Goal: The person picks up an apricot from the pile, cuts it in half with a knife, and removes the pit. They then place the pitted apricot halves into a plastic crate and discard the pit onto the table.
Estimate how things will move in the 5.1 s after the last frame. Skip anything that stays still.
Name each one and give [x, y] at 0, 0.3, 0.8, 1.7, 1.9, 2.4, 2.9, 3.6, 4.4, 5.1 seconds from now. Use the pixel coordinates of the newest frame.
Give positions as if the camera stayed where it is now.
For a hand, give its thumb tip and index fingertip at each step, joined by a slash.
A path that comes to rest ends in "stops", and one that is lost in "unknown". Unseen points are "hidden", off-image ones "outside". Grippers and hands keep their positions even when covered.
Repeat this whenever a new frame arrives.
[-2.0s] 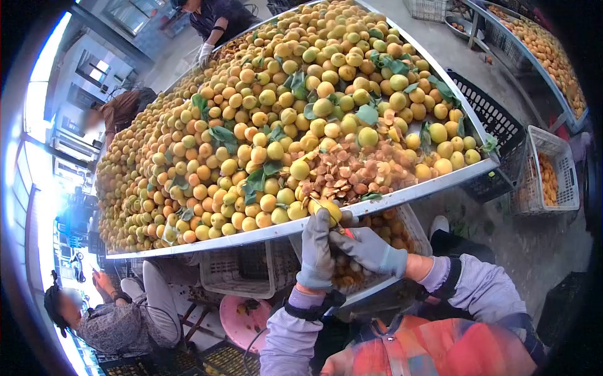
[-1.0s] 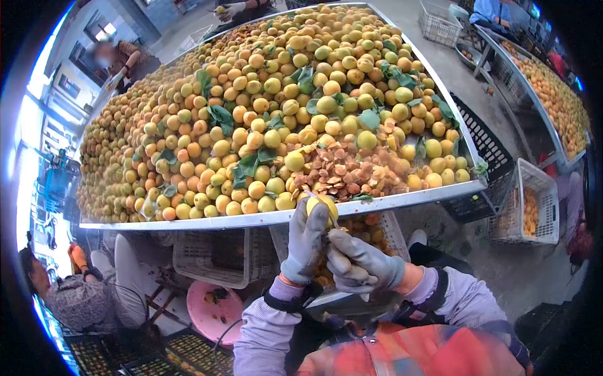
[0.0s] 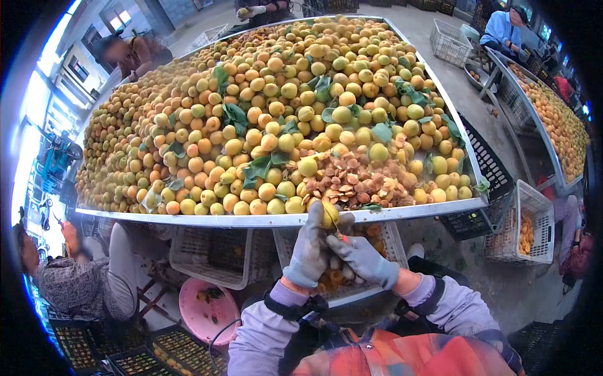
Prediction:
red-handled curved knife: [339, 234] [383, 196] [369, 205] [342, 197] [349, 198] [340, 195] [332, 200] [331, 198] [373, 219] [404, 180]
yellow apricot: [326, 215] [334, 213] [353, 225] [333, 222] [340, 223] hidden hidden hidden [325, 223] [361, 256]
brown apricot pit: hidden hidden hidden hidden hidden hidden hidden hidden [326, 224] [359, 257]
left hand: [314, 209]/[338, 213] [335, 213]/[330, 195] [369, 232]/[351, 202] [326, 216]/[327, 203] [338, 217]/[333, 202] [322, 212]/[329, 205] [324, 214]/[334, 203] [318, 214]/[325, 204] [303, 209]/[333, 212] [356, 234]/[373, 225]
right hand: [329, 251]/[332, 264] [375, 203]/[359, 214] [355, 207]/[350, 212] [331, 203]/[338, 215] [335, 201]/[343, 216] [327, 202]/[338, 211] [327, 215]/[338, 213] [326, 212]/[334, 211] [358, 225]/[352, 224] [390, 183]/[380, 215]

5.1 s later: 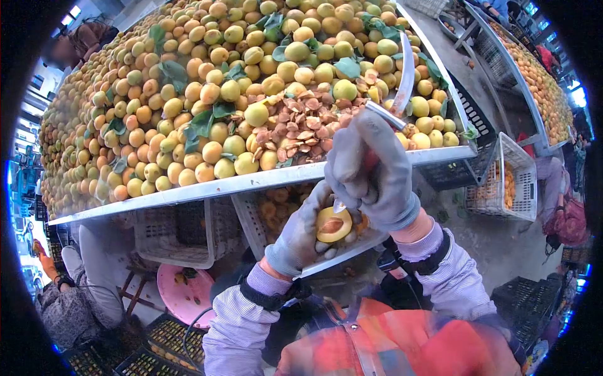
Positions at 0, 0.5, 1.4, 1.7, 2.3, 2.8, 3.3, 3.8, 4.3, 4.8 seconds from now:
red-handled curved knife: [388, 117] [352, 152] [376, 120] [372, 130] [374, 132] [392, 127] [361, 124] [356, 117] [351, 109] [293, 164]
yellow apricot: [333, 225] [334, 232] [346, 213] [345, 217] [350, 223] [353, 207] [331, 202] [310, 198] [290, 186] [266, 171]
brown apricot pit: [331, 226] [332, 230] [346, 213] [345, 217] [350, 223] [355, 209] [331, 204] [308, 198] [291, 188] hidden
left hand: [323, 196]/[345, 181] [348, 231]/[352, 211] [355, 218]/[358, 194] [355, 220]/[352, 198] [362, 230]/[356, 195] [358, 203]/[354, 193] [334, 202]/[308, 178] [289, 181]/[301, 178] [264, 166]/[292, 170] [248, 162]/[270, 161]
right hand: [367, 121]/[356, 170] [324, 170]/[305, 170] [351, 124]/[349, 161] [346, 129]/[331, 165] [355, 127]/[342, 153] [373, 116]/[359, 137] [342, 113]/[327, 133] [335, 107]/[324, 132] [332, 95]/[317, 120] [278, 184]/[278, 168]

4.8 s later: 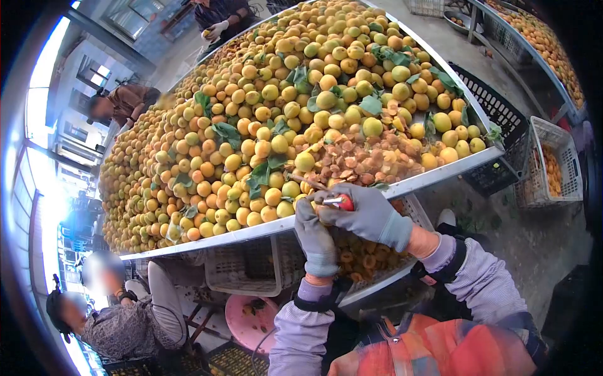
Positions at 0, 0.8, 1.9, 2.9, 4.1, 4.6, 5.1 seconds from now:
red-handled curved knife: [334, 199] [381, 145] [388, 146] [385, 160] [404, 149] [399, 155] [398, 150]
yellow apricot: [315, 207] [357, 224] hidden hidden hidden hidden hidden
bunch of green leaves: [261, 175] [261, 175] [271, 165] [231, 128] [233, 114] [201, 92] [296, 129]
left hand: [300, 202]/[318, 199] [356, 212]/[360, 209] [272, 168]/[262, 171] [231, 140]/[225, 127] [246, 108]/[243, 104] [201, 81]/[204, 82] [291, 139]/[292, 114]
right hand: [324, 216]/[324, 204] [368, 153]/[365, 142] [377, 155]/[372, 163] [369, 165]/[368, 180] [393, 158]/[386, 167] [388, 162]/[383, 174] [387, 157]/[383, 169]

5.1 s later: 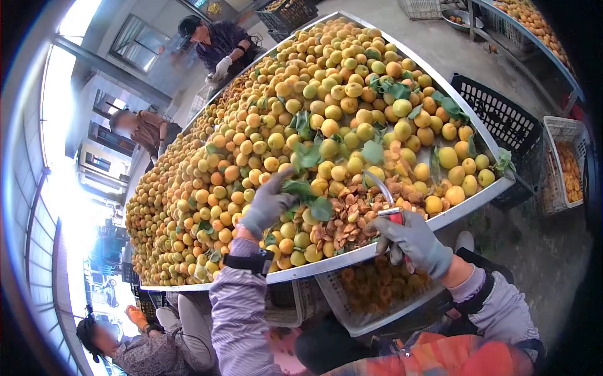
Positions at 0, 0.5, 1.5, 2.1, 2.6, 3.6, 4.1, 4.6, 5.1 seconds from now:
red-handled curved knife: [392, 211] [390, 216] [389, 220] [387, 224] [391, 225] [397, 227] [399, 224] [402, 223] [447, 190]
bunch of green leaves: [300, 186] [310, 197] [257, 160] [292, 124] [309, 113] [332, 150] [306, 147] [362, 150] [373, 126]
left hand: [294, 197]/[294, 172] [298, 200]/[300, 191] [261, 167]/[259, 153] [287, 134]/[287, 125] [300, 124]/[296, 118] [315, 157]/[323, 142] [307, 148]/[311, 138] [340, 146]/[340, 147] [359, 129]/[360, 114]
right hand: [379, 222]/[378, 230] [379, 227]/[379, 233] [376, 229]/[377, 239] [373, 231]/[371, 245] [378, 236]/[373, 247] [384, 233]/[381, 247] [387, 233]/[384, 246] [392, 230]/[385, 241] [439, 196]/[425, 211]

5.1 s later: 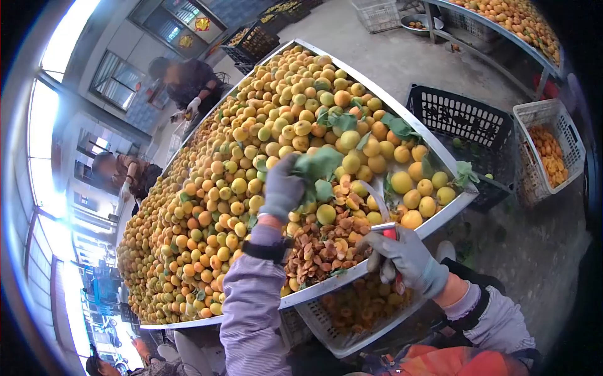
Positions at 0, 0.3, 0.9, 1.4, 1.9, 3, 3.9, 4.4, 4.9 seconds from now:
red-handled curved knife: [386, 227] [399, 221] [440, 217] [451, 210] [436, 219] [367, 245] [408, 211] [374, 225] [364, 228]
bunch of green leaves: [317, 166] [341, 183] [300, 122] [336, 121] [273, 135] [506, 218] [480, 247] stops
left hand: [301, 173]/[301, 158] [328, 170]/[327, 168] [312, 108]/[309, 102] [350, 122]/[334, 113] [282, 111]/[286, 111] [509, 253]/[523, 219] [269, 231]/[265, 223] [254, 270]/[252, 263] [235, 298]/[235, 297]
right hand: [374, 235]/[366, 248] [389, 230]/[377, 241] [431, 223]/[415, 239] [440, 214]/[432, 237] [426, 227]/[412, 241] [358, 262]/[354, 271] [397, 218]/[382, 229] [364, 232]/[353, 242] [356, 235]/[344, 243]

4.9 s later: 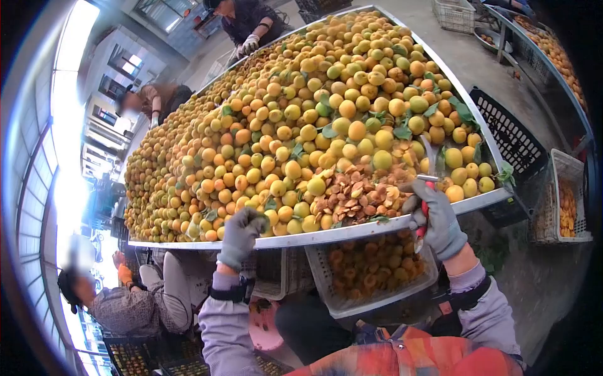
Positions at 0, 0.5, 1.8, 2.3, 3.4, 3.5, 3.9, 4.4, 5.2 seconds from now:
red-handled curved knife: [429, 179] [406, 187] [378, 208] [370, 212] [366, 226] [367, 226] [371, 227] [374, 226] [404, 190]
small green leaf: [262, 224] [264, 247] hidden hidden hidden hidden hidden hidden hidden
yellow apricot: hidden hidden hidden [259, 213] [341, 211] [343, 212] [346, 212] [345, 212] [371, 224]
left hand: [261, 221]/[261, 220] [257, 245]/[254, 236] [282, 224]/[281, 205] [271, 210]/[262, 196] [330, 222]/[345, 200] [334, 224]/[346, 201] [334, 220]/[347, 197] [338, 221]/[343, 197] [367, 231]/[374, 209]
right hand: [421, 182]/[404, 188] [399, 193]/[386, 202] [367, 215]/[361, 224] [359, 219]/[356, 229] [358, 232]/[365, 244] [360, 232]/[362, 243] [365, 235]/[369, 246] [367, 231]/[366, 239] [414, 205]/[397, 198]

